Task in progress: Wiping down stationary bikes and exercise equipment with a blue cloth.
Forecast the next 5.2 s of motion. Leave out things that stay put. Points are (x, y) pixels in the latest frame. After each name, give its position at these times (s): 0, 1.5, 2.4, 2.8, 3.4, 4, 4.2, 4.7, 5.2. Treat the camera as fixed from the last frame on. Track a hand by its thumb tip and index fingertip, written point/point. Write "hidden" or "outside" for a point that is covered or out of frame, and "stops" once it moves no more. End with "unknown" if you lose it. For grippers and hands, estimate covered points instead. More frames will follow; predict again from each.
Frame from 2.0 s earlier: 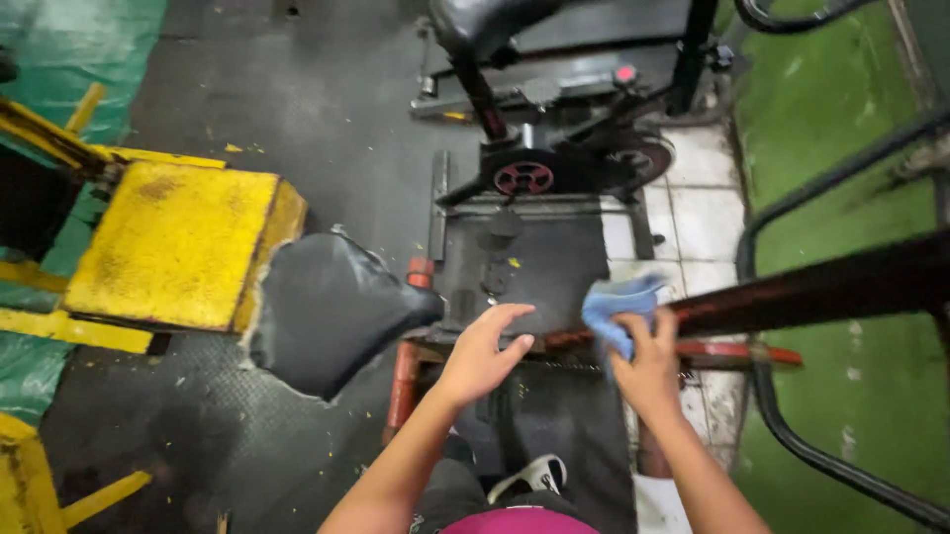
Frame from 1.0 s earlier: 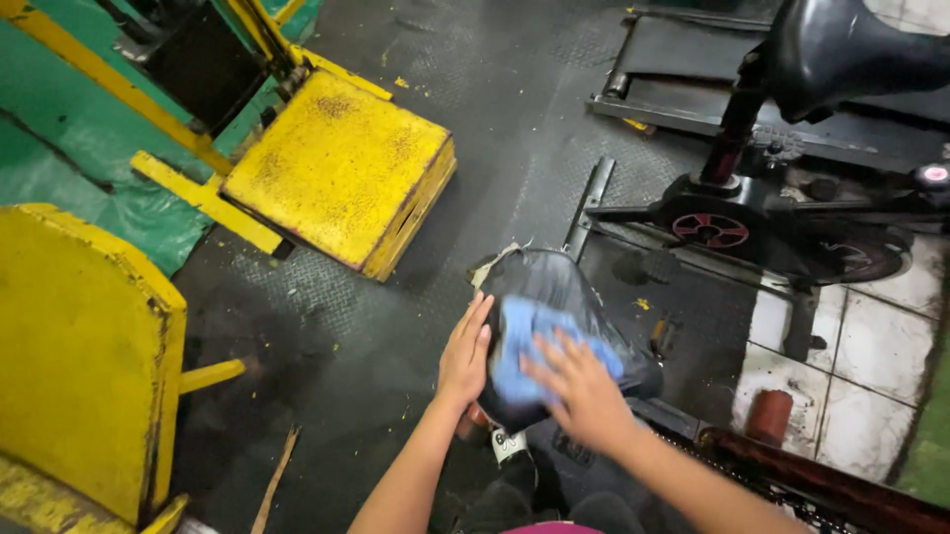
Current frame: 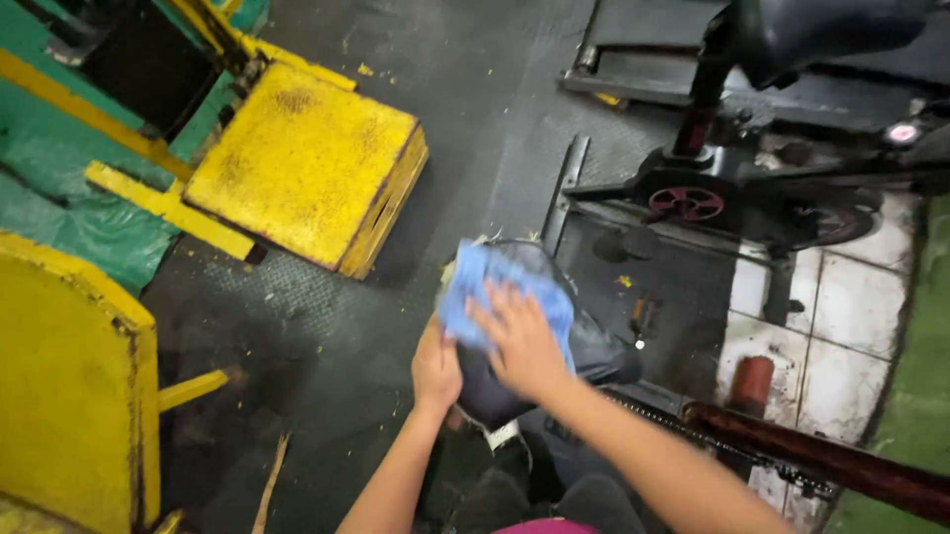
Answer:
blue cloth: (503, 298) (657, 275) (609, 339) (670, 309) (684, 311) (587, 244) (541, 227) (743, 130) (805, 95)
left hand: (448, 334)/(444, 308) (614, 274)/(617, 238) (594, 286)/(608, 256) (594, 277)/(610, 245) (595, 266)/(610, 249) (600, 203)/(616, 202) (556, 198)/(569, 183) (738, 90)/(762, 65) (778, 66)/(822, 44)
right hand: (493, 351)/(470, 302) (646, 314)/(652, 281) (564, 380)/(588, 339) (631, 298)/(661, 280) (644, 314)/(676, 292) (636, 235)/(625, 224) (565, 266)/(572, 261) (759, 156)/(806, 150) (748, 84)/(800, 60)

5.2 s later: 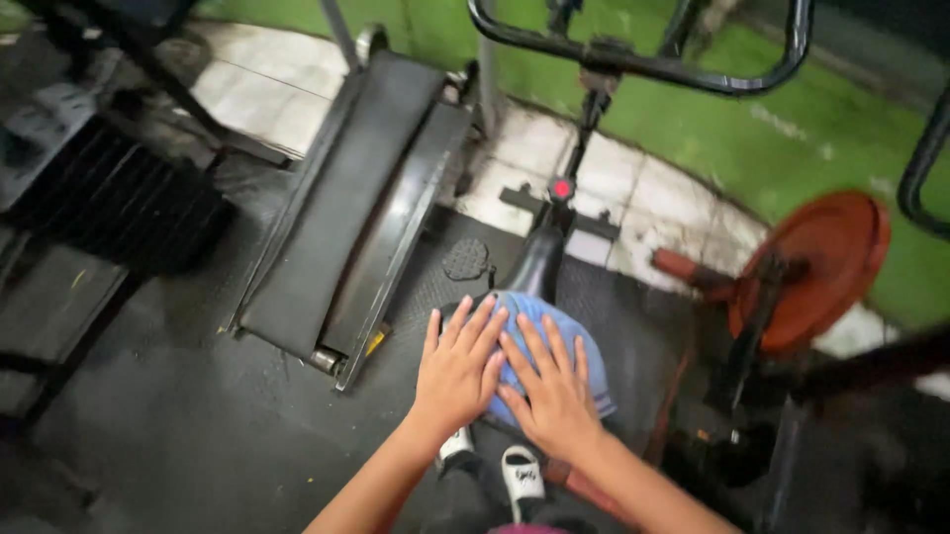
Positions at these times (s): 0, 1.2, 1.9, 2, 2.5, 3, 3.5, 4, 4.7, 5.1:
blue cloth: (546, 353) (515, 241) (456, 292) (463, 293) (509, 261) (506, 374) (480, 285) (470, 252) (506, 254) (653, 215)
left hand: (503, 361)/(503, 315) (489, 262)/(488, 236) (411, 306)/(395, 272) (393, 296)/(389, 275) (430, 304)/(395, 279) (423, 313)/(410, 284) (420, 299)/(383, 278) (433, 289)/(403, 262) (491, 255)/(476, 215) (639, 195)/(609, 141)
right hand: (502, 389)/(505, 334) (504, 247)/(510, 219) (446, 325)/(446, 277) (428, 319)/(432, 267) (426, 297)/(460, 287) (539, 387)/(512, 364) (472, 324)/(448, 288) (457, 244)/(466, 234) (529, 255)/(526, 252) (695, 182)/(640, 195)

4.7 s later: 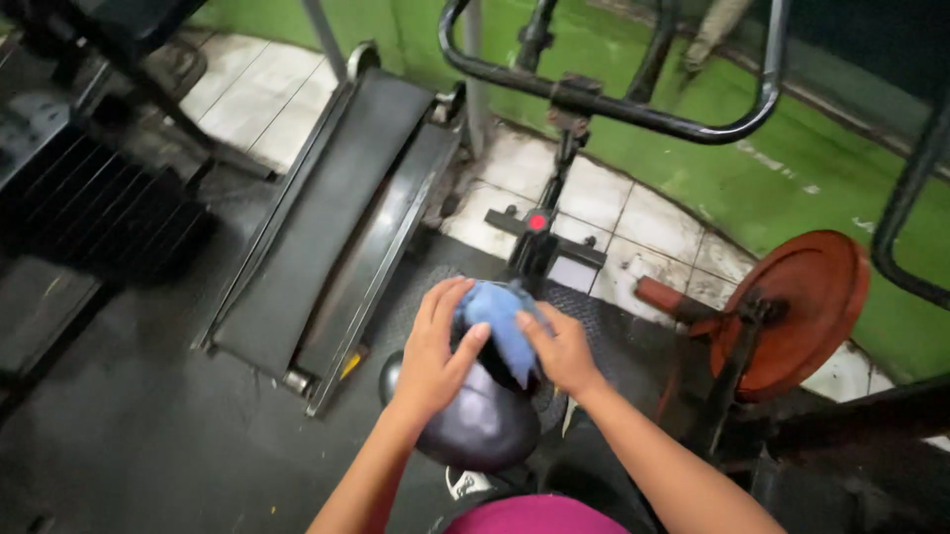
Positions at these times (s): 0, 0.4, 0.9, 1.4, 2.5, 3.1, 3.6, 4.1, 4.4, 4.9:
blue cloth: (500, 323) (657, 284) (775, 128) (765, 52) (788, 47) (751, 127) (588, 87) (606, 67) (669, 182) (618, 166)
left hand: (485, 330)/(469, 286) (645, 268)/(611, 207) (746, 140)/(758, 91) (719, 122)/(734, 72) (725, 82)/(735, 43) (696, 94)/(690, 63) (600, 152)/(556, 131) (609, 151)/(562, 128) (604, 146)/(557, 123) (489, 168)/(511, 146)
right hand: (524, 321)/(521, 317) (699, 248)/(640, 257) (755, 183)/(801, 114) (765, 101)/(774, 47) (776, 87)/(790, 36) (754, 165)/(759, 116) (609, 99)/(584, 80) (641, 92)/(601, 62) (705, 212)/(668, 187) (584, 198)/(552, 182)

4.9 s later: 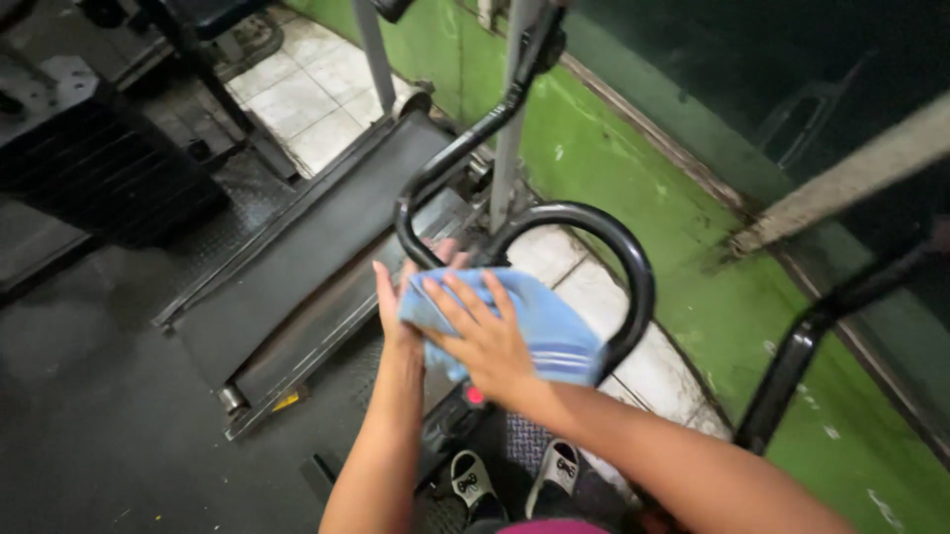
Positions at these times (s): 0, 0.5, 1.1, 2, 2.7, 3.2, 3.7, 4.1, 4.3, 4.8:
blue cloth: (505, 322) (526, 290) (783, 432) (823, 294) (666, 437) (486, 509) (443, 437) outside (348, 433) (429, 373)
left hand: (374, 263)/(420, 240) (376, 258)/(448, 234) (631, 398)/(626, 327) (697, 330)/(713, 270) (631, 365)/(624, 339) (247, 465)/(222, 438) (363, 520)/(364, 485) (287, 465)/(304, 436) (276, 416)/(290, 391) (329, 396)/(320, 342)
right hand: (452, 346)/(412, 318) (476, 335)/(448, 305) (716, 492)/(709, 419) (796, 344)/(811, 302) (663, 486)/(641, 435) outside/(443, 518) (419, 464)/(413, 417) outside (335, 478)/(329, 425) (347, 381)/(379, 385)

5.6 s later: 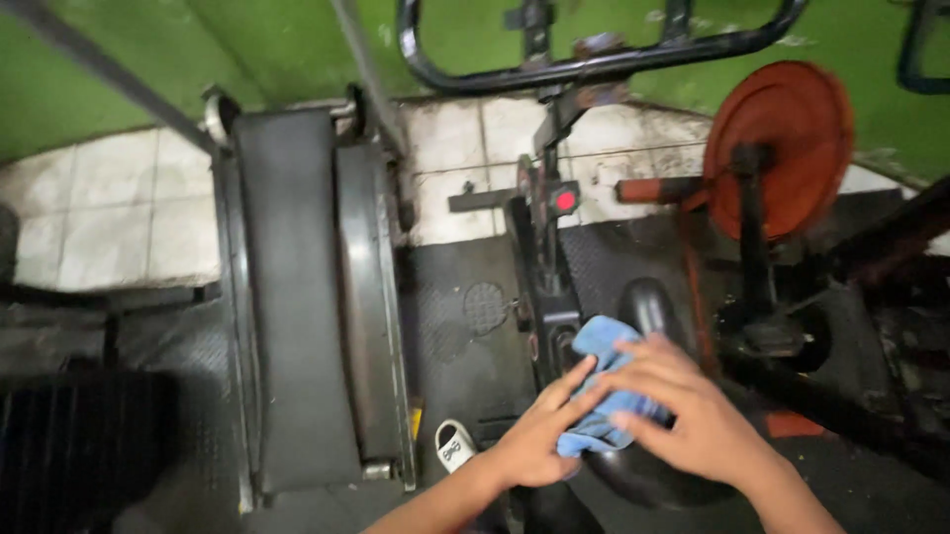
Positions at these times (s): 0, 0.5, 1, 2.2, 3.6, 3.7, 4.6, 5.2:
blue cloth: (609, 386) (643, 274) (627, 270) (590, 291) (540, 110) (518, 151) outside (572, 242)
left hand: (579, 455)/(600, 378) (627, 341)/(652, 292) (623, 301)/(648, 264) (587, 273)/(564, 268) (493, 178)/(482, 114) (479, 178)/(481, 136) (436, 167)/(449, 150) (520, 193)/(524, 173)
right hand: (617, 424)/(602, 383) (680, 312)/(677, 271) (645, 301)/(647, 286) (627, 316)/(633, 262) (564, 187)/(578, 147) (514, 210)/(550, 156) outside (597, 274)/(584, 257)

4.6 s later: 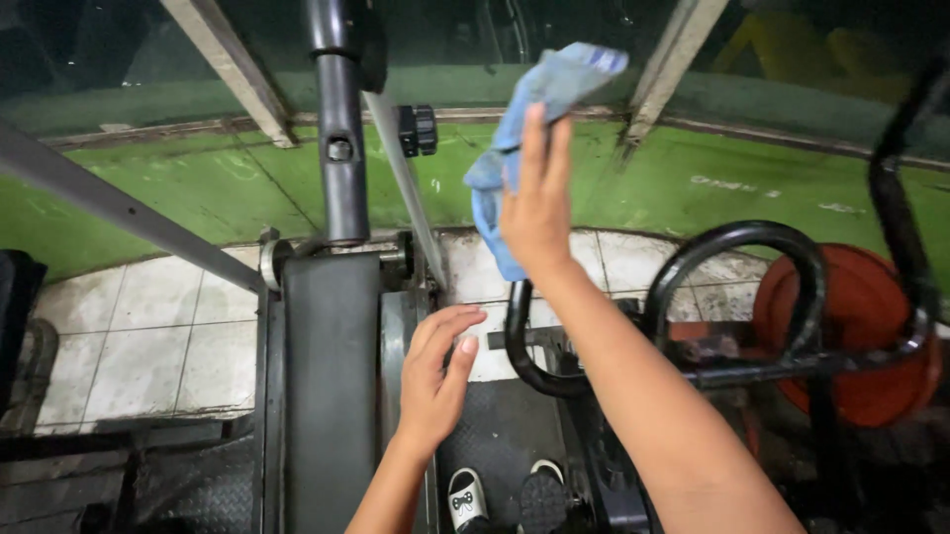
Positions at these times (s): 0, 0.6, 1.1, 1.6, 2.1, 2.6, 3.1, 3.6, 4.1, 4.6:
blue cloth: (520, 156) (592, 366) (730, 316) (748, 345) (743, 237) (679, 203) (720, 439) outside outside outside
left hand: (471, 341)/(479, 321) (551, 352)/(550, 332) (678, 322)/(652, 263) (678, 317)/(634, 252) (656, 311)/(625, 259) (672, 330)/(612, 271) (741, 513)/(748, 428) (724, 529)/(716, 490) outside outside
right hand: (511, 168)/(545, 114) (623, 394)/(608, 380) (661, 358)/(678, 319) (766, 352)/(761, 320) (783, 201)/(773, 219) (646, 304)/(643, 262) (767, 452)/(722, 435) outside outside outside

